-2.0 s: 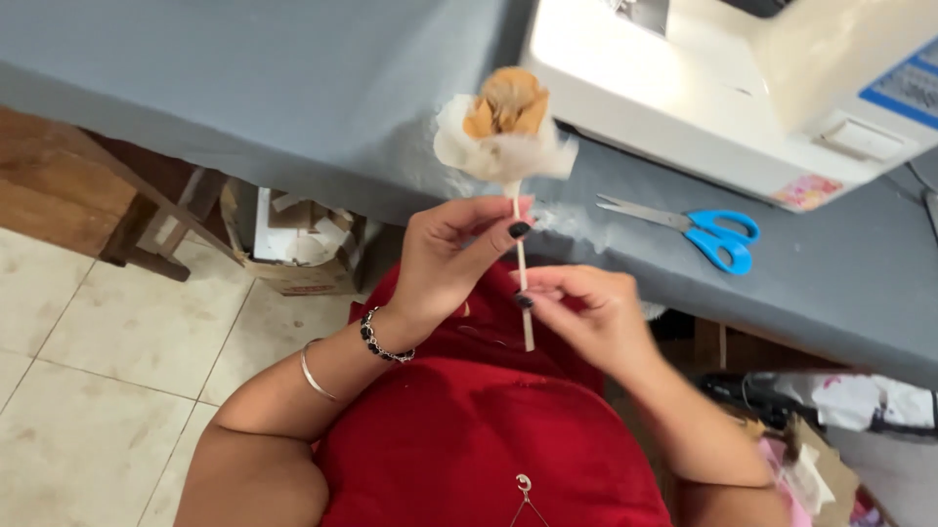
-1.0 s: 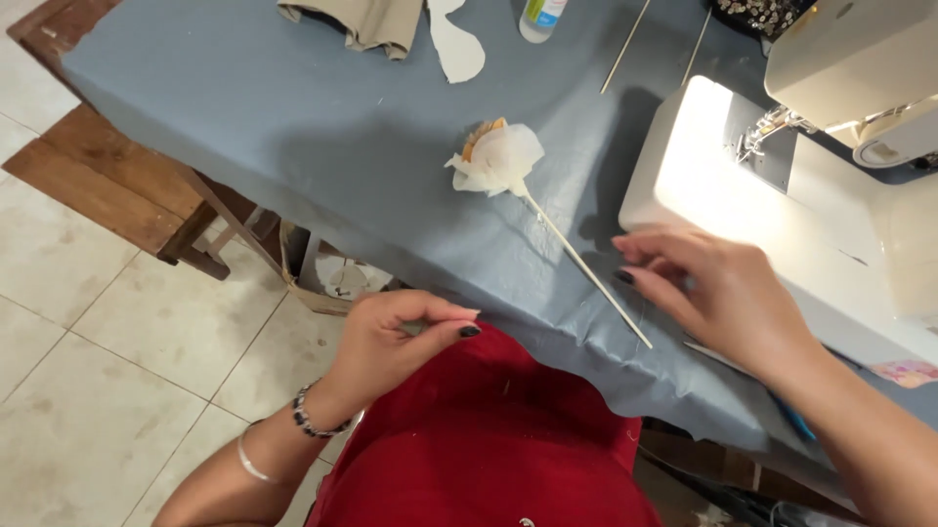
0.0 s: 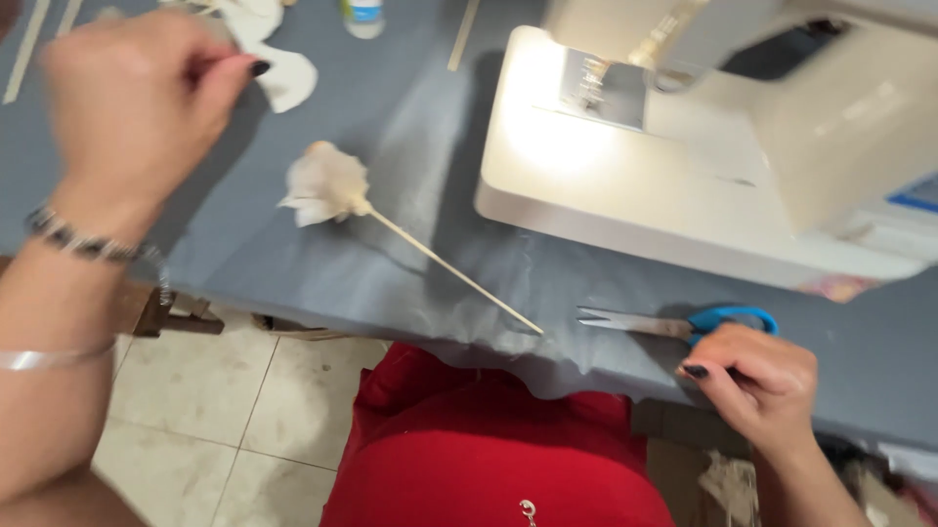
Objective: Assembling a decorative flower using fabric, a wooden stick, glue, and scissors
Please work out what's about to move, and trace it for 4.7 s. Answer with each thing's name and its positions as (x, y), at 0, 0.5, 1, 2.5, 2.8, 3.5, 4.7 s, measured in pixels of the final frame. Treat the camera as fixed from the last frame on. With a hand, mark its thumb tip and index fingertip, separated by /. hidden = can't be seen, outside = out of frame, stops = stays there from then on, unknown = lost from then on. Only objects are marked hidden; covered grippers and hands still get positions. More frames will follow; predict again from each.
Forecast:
strip of burlap: hidden hidden (813, 491) hidden (742, 492) (733, 467) (744, 489)
right hand: (694, 353)/(688, 374) (749, 439)/(734, 428) (748, 511)/(748, 506) outside (731, 519)/(726, 510) outside outside

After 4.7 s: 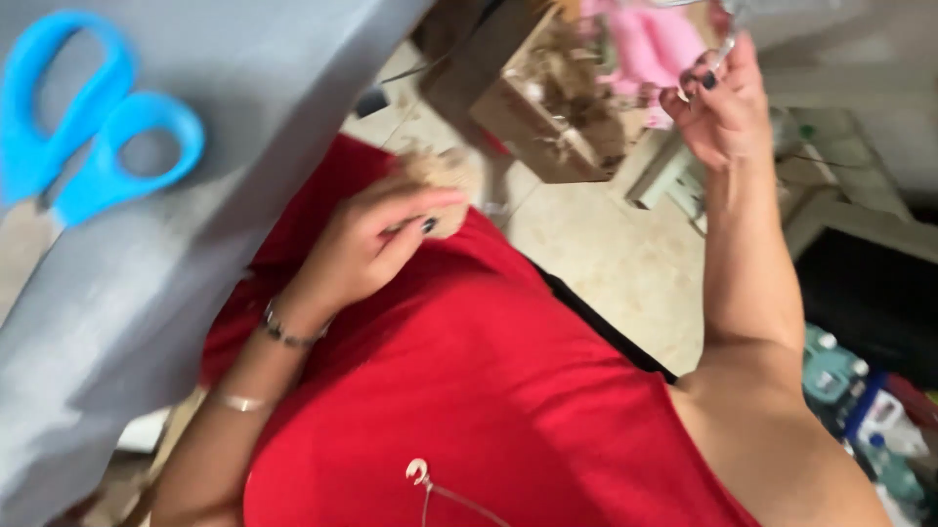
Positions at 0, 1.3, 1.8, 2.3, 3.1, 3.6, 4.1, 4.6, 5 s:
strip of burlap: (437, 187) (424, 170) (413, 168) (425, 185) (409, 196) (410, 198) (450, 212) (469, 182) (473, 184)
silver metal scissors: (724, 47) (544, 189) (517, 224) (481, 226) (489, 219) (530, 195) (534, 103) (628, 79) (538, 102)
left hand: (418, 223)/(460, 198) (395, 213)/(430, 160) (389, 212)/(419, 153) (414, 221)/(429, 157) (412, 214)/(423, 160) (418, 214)/(421, 142) (452, 223)/(479, 134) (474, 209)/(485, 107) (484, 204)/(492, 97)
right hand: (694, 89)/(715, 26) (541, 222)/(524, 215) (554, 292)/(559, 255) (520, 288)/(531, 256) (534, 287)/(551, 255) (556, 269)/(552, 251) (516, 151)/(514, 144) (616, 118)/(598, 112) (492, 184)/(506, 168)

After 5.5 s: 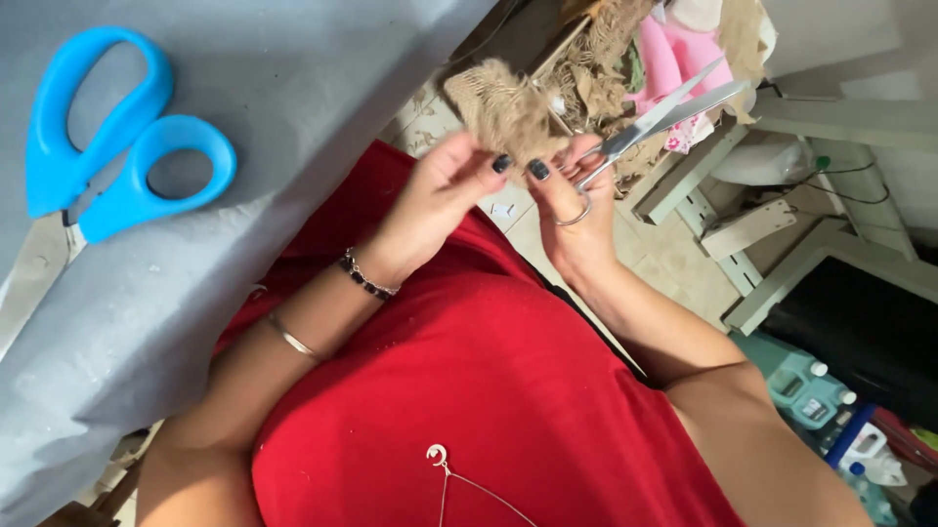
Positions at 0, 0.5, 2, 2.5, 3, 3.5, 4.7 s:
strip of burlap: (504, 114) (485, 100) (470, 99) (481, 106) (478, 111) (498, 138) hidden
silver metal scissors: (627, 139) (589, 139) (507, 188) (514, 168) (515, 164) (524, 154) outside
left hand: (511, 165)/(504, 161) (491, 154)/(490, 100) (470, 135)/(465, 70) (485, 167)/(489, 104) (485, 165)/(485, 102) (499, 192)/(502, 129) (415, 381)/(455, 383)
right hand: (529, 160)/(564, 162) (506, 189)/(521, 177) (497, 244)/(512, 235) (505, 230)/(509, 217) (500, 229)/(514, 226) (512, 228)/(511, 216) (660, 103)/(655, 31)

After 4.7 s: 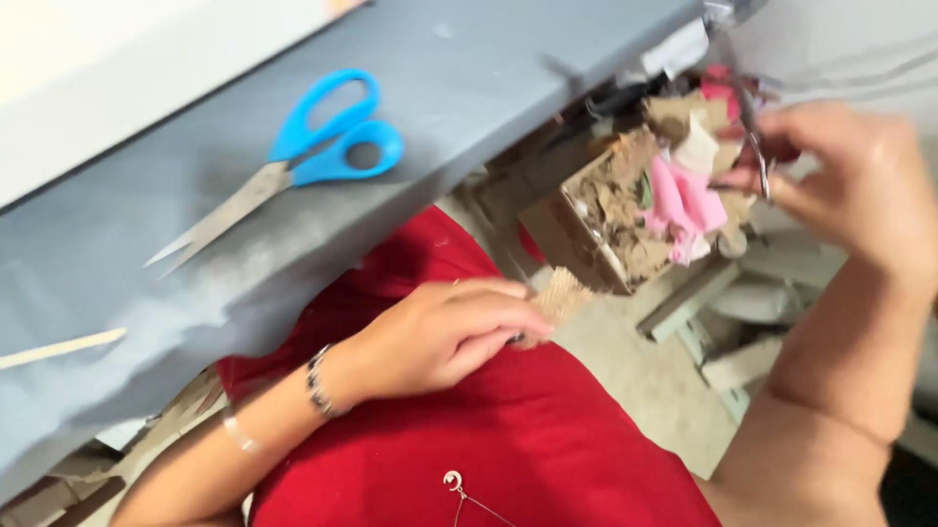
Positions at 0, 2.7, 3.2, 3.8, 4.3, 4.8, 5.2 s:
silver metal scissors: (749, 117) hidden (530, 37) stops
left hand: (507, 328)/(540, 334) outside outside outside outside outside outside

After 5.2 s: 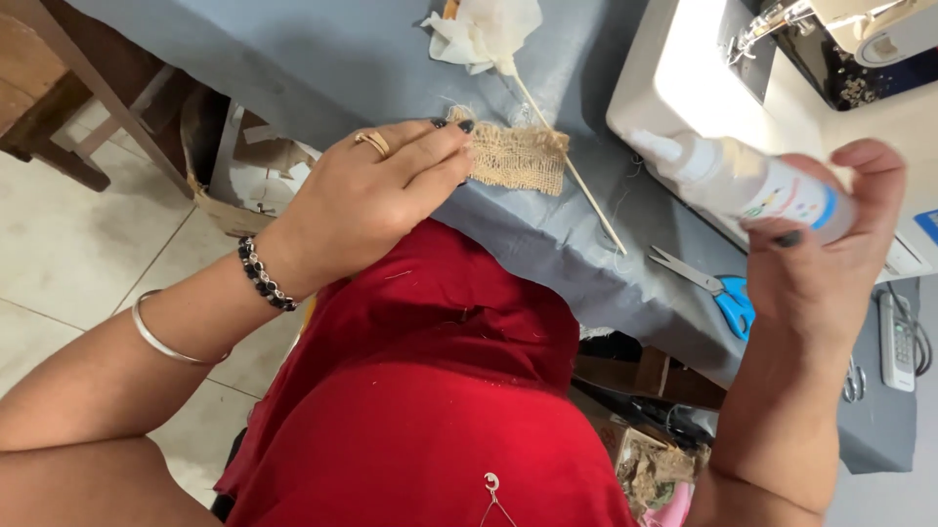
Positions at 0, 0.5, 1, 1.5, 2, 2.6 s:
strip of burlap: (507, 154) (502, 150) (532, 135) (532, 162) (532, 154) (541, 161)
clear glue bottle with nozzle: (755, 187) (703, 137) (639, 74) (600, 93) (581, 244) (570, 254)
left hand: (443, 156)/(461, 158) (468, 169)/(468, 172) (451, 100)/(466, 99) (504, 167)/(476, 141) (489, 129)/(460, 141) (438, 83)/(432, 95)

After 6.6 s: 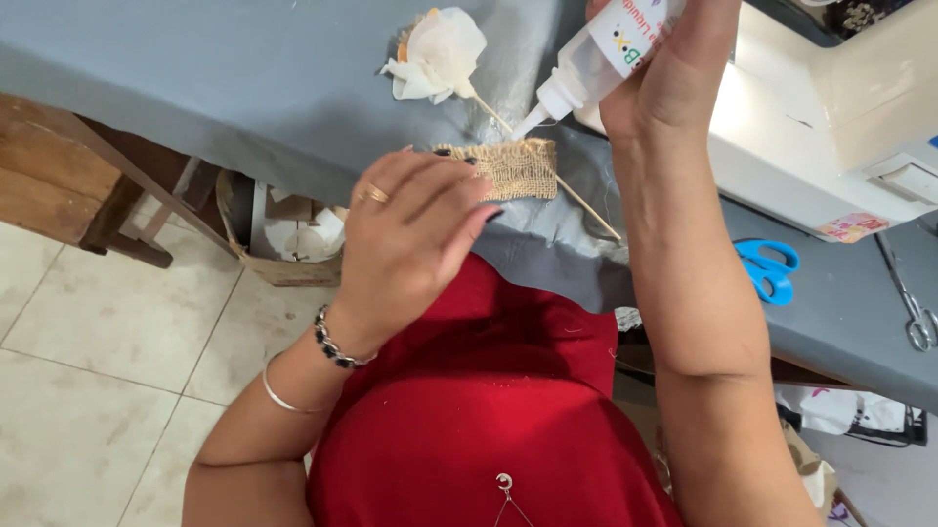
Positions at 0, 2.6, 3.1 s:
clear glue bottle with nozzle: (608, 51) (593, 38) (527, 301)
left hand: (490, 200)/(487, 187) (445, 224)/(431, 195) (522, 312)/(517, 323)
right hand: outside (739, 18)/outside (495, 345)/(451, 400)

